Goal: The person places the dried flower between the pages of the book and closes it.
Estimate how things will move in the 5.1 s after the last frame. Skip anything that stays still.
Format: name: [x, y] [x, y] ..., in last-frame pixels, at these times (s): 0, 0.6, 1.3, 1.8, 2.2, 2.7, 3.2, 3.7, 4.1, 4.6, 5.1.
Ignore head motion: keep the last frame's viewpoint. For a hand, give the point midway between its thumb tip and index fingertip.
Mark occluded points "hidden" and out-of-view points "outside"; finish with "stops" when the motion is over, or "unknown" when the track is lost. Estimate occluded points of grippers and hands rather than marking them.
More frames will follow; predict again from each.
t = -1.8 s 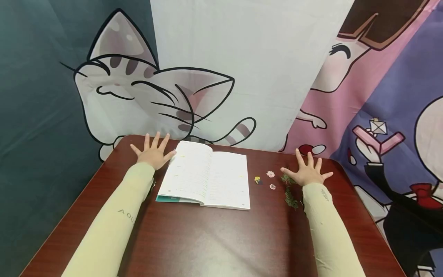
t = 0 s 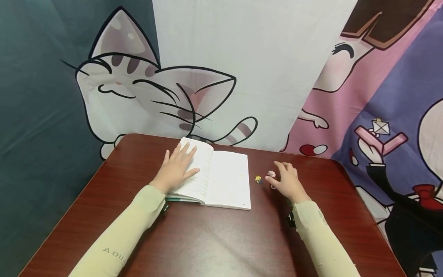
yellow dried flower: [258, 179] [258, 179] [258, 180] [258, 179] [258, 179] [254, 175] [241, 171] [227, 168] [219, 168] [215, 169] [215, 169]
left hand: [196, 158] [206, 176] unknown
right hand: [271, 170] [263, 178] [261, 181] [262, 182] [262, 182] [257, 178] [243, 173] [228, 171] [221, 170] stops

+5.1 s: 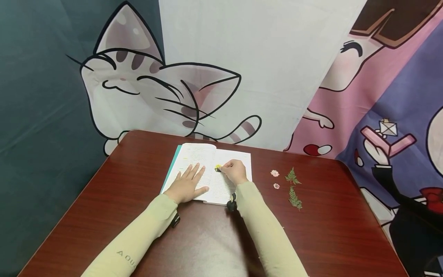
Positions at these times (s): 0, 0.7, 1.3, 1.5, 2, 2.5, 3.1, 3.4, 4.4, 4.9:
right hand: [221, 170] [232, 168] [251, 176] [252, 179] [251, 179] [253, 175] [251, 175] [251, 174] [235, 157] [219, 161]

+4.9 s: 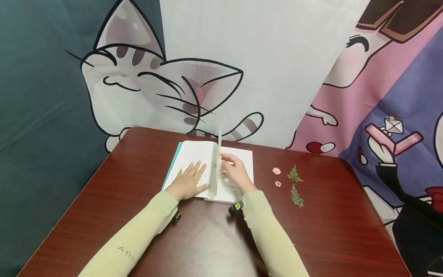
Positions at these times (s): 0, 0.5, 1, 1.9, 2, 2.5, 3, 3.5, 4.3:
left hand: [206, 175] [203, 175] [174, 161] [201, 174] [202, 175] [200, 177] stops
right hand: [220, 158] [211, 164] [208, 168] [207, 168] [208, 169] [217, 166] [246, 166] [271, 174] [280, 185]

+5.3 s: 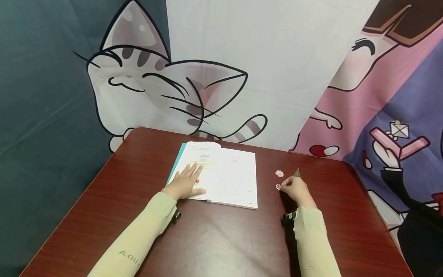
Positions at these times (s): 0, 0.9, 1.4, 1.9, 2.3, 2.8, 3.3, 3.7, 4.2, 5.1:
small pink dried flower: [278, 187] [276, 187] [276, 186] [271, 181] [263, 176] [248, 171] [232, 167] [225, 168] stops
right hand: [282, 190] [279, 189] [278, 189] [272, 182] [263, 176] [248, 171] [232, 168] [225, 168] stops

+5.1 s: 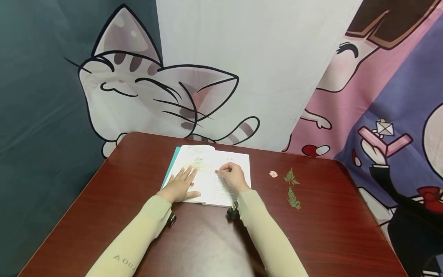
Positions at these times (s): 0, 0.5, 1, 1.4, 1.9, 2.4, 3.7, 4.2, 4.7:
right hand: [219, 172] [234, 169] [251, 174] [251, 179] [250, 179] [250, 177] [216, 165] [208, 170] [206, 172]

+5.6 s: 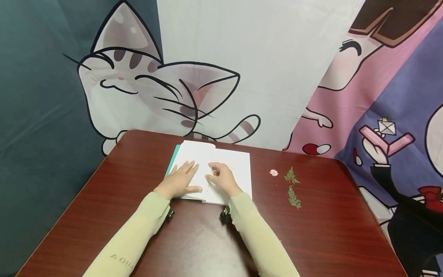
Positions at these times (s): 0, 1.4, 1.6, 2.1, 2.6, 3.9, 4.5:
right hand: [206, 171] [231, 171] [243, 168] [267, 164] [274, 169] [274, 175] [266, 171]

